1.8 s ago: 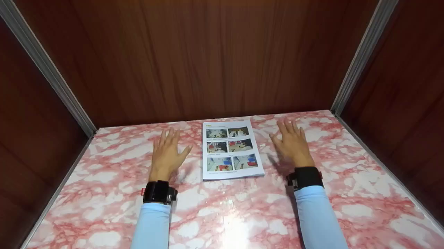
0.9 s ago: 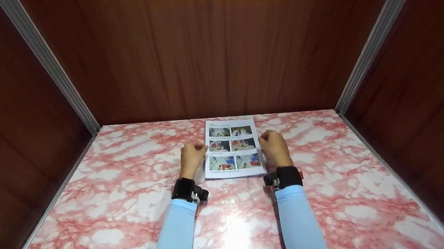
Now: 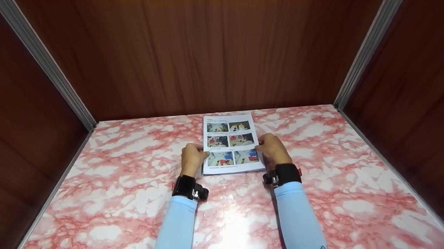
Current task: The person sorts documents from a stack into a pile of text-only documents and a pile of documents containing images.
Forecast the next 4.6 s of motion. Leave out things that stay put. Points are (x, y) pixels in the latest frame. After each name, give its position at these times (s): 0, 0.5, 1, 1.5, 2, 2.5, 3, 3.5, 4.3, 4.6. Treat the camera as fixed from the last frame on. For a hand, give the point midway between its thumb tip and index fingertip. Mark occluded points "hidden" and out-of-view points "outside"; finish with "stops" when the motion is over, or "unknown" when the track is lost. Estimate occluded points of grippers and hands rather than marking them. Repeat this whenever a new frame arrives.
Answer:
sheet with six photos: (231, 142) (231, 142) (231, 142) (229, 142) (228, 142) (224, 135) (197, 126) (169, 138) (171, 146) (171, 146)
left hand: (211, 148) (211, 148) (211, 148) (210, 147) (209, 146) (204, 140) (173, 132) (145, 141) (149, 150) (147, 152)
right hand: (261, 142) (259, 140) (260, 142) (259, 141) (258, 140) (256, 134) (230, 129) (199, 140) (202, 146) (203, 146)

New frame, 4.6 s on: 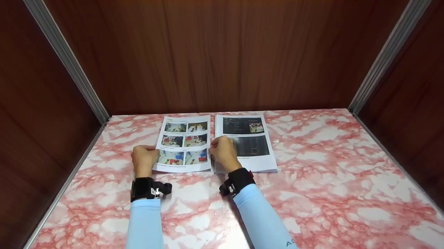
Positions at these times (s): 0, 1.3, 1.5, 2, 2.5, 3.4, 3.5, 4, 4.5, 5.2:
left hand: (160, 148) (187, 121) (212, 131) (220, 150) (221, 152) (222, 151) (223, 150) (223, 146) (222, 147) (219, 149)
right hand: (215, 145) (255, 119) (275, 125) (277, 142) (275, 149) (273, 143) (272, 142) (269, 147) (272, 146) (275, 149)

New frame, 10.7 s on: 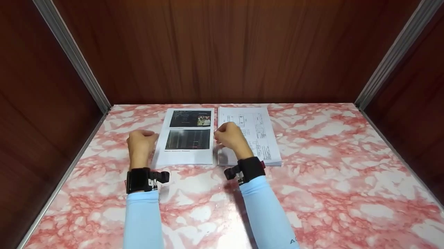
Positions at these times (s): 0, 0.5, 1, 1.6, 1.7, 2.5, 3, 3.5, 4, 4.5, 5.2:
sheet with technical line drawings: (248, 135) (248, 135) (248, 135) (247, 135) (247, 135) (255, 136) (257, 137) (256, 136) (257, 134) (259, 131) (280, 126)
left hand: (160, 132) (182, 121) (223, 133) (226, 143) (226, 144) (234, 136) (231, 138) (225, 140) (232, 140) (234, 140) (255, 131)
right hand: (220, 131) (240, 121) (281, 131) (279, 145) (279, 144) (284, 138) (292, 137) (288, 134) (289, 134) (287, 132) (314, 134)

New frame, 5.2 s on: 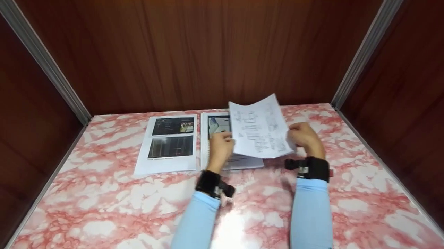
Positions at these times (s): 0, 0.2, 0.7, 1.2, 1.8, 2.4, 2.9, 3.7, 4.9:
sheet with technical line drawings: (259, 129) (276, 128) (290, 133) stops
left hand: (236, 135) (254, 135) (280, 148) (281, 150) (281, 151) (283, 147) (286, 143) (233, 124) (205, 145)
right hand: (292, 135) (310, 132) (323, 134) (325, 134) (325, 136) (329, 132) (323, 121) (277, 102) (261, 140)

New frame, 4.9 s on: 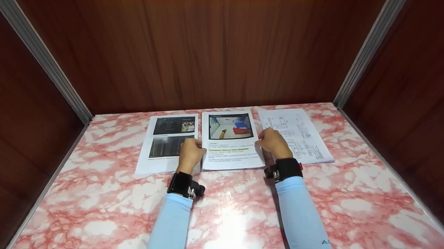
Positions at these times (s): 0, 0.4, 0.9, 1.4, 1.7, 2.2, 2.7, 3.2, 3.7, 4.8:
sheet with photo and highlighted text: (231, 139) (230, 139) (230, 139) (230, 140) (229, 138) (221, 132) (199, 128) (169, 131) (169, 138) (170, 141)
left hand: (207, 144) (207, 144) (210, 138) (207, 142) (207, 140) (196, 137) (173, 132) (145, 135) (144, 141) (145, 147)
right hand: (262, 139) (260, 138) (257, 135) (258, 137) (257, 136) (252, 132) (231, 127) (199, 132) (199, 137) (200, 140)

